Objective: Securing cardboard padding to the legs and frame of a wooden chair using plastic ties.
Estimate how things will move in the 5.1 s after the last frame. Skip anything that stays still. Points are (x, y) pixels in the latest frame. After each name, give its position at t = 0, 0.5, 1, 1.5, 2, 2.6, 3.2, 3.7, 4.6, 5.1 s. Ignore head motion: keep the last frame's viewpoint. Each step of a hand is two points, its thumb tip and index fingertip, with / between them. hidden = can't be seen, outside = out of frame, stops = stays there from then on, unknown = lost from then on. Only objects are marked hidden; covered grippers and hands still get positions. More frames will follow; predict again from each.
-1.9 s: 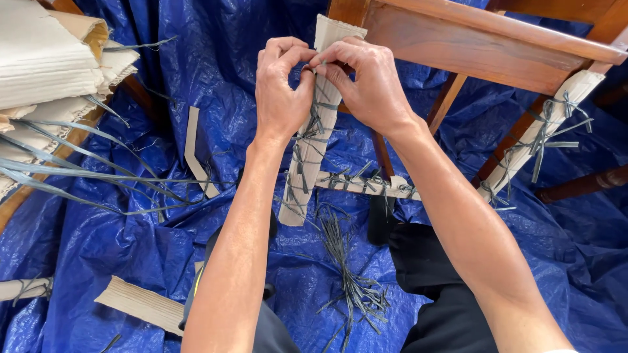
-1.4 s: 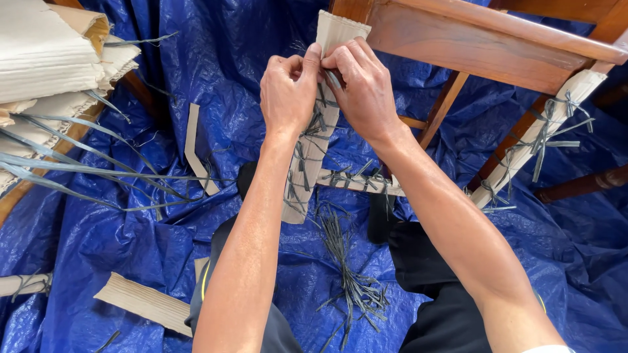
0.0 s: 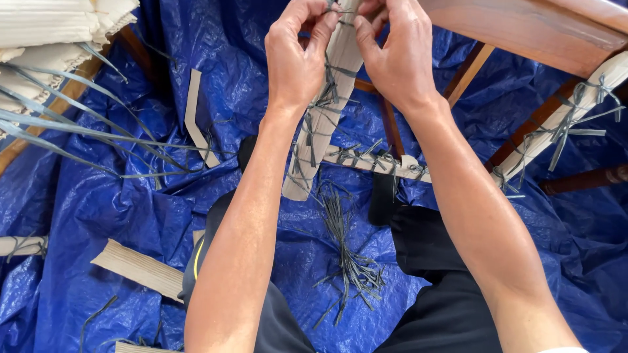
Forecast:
grey plastic tie: (343, 15) (321, 15) (332, 10) (339, 17) (340, 19) (342, 26) (346, 31) hidden hidden hidden
left hand: (335, 11)/(332, 9) (300, 8)/(306, 6) (324, 11)/(324, 10) (335, 3)/outside (327, 32)/(334, 15) (332, 26)/(327, 21) (329, 18)/(336, 6) unknown
right hand: (358, 18)/(364, 5) (348, 12)/(359, 10) (343, 13)/(351, 8) (339, 24)/(340, 20) (338, 26)/(342, 21) (334, 22)/(340, 15) (339, 24)/(350, 19) unknown

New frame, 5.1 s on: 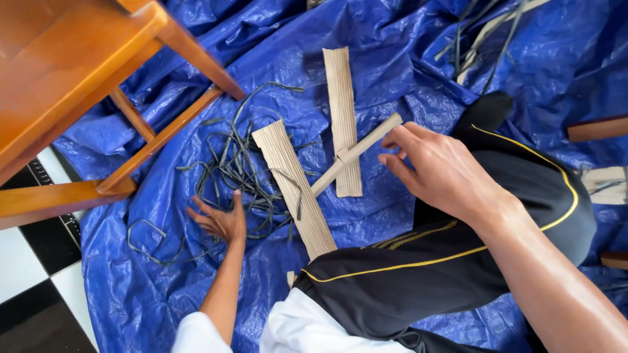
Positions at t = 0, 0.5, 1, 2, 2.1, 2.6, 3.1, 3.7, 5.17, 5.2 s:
bunch of cardboard strips and plastic ties: (299, 172) (289, 172) (302, 168) (325, 148) (325, 148) (356, 122) (360, 131) (378, 130) (546, 79) (555, 78)
left hand: (239, 192)/(190, 198) (294, 184)/(259, 173) (317, 188)/(300, 164) (205, 186)/(193, 175) (224, 154)/(209, 144) (341, 147)/(309, 128) (317, 138)/(303, 133) (377, 151)/(344, 128) (485, 106)/(464, 93) (491, 106)/(468, 92)
right hand: (383, 161)/(389, 146) (370, 151)/(378, 139) (324, 159)/(331, 148) (332, 158)/(338, 149) (338, 154)/(346, 146) (620, 234)/(607, 231) (526, 247)/(537, 242) (501, 288)/(513, 284) (626, 226)/outside outside

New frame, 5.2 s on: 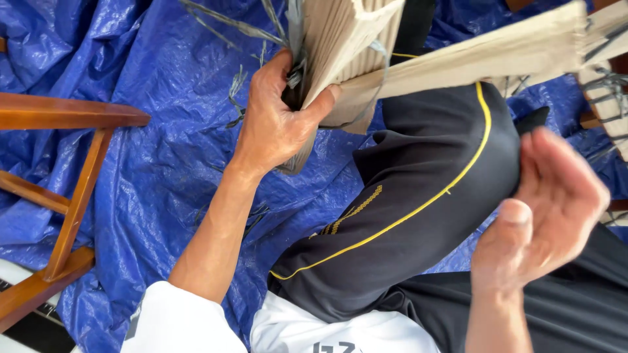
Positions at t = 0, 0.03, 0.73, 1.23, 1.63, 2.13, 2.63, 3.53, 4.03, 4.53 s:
bunch of cardboard strips and plastic ties: (343, 69) (349, 66) (486, 20) outside (459, 195) (451, 165) (459, 157) (474, 143) (418, 178) (422, 171)
few loose grey plastic ties: (233, 218) (233, 218) (233, 218) (233, 218) (233, 218) (233, 218) (233, 218) (249, 154) (208, 160) (298, 117)
left hand: (335, 91)/(309, 83) (339, 91)/(310, 84) (422, 65)/(388, 38) outside (440, 211)/(435, 193) (407, 244)/(417, 247) (261, 214)/(228, 191) (254, 142)/(249, 138) (241, 163)/(238, 161) (271, 67)/(272, 89)
right hand: (509, 199)/(551, 154) (508, 196)/(565, 137) (432, 77)/(421, 67) (621, 221)/(623, 213) (438, 215)/(428, 208) (425, 189)/(444, 188) (408, 187)/(429, 184) (408, 189)/(431, 189) (427, 195)/(439, 199) (433, 190)/(439, 188)

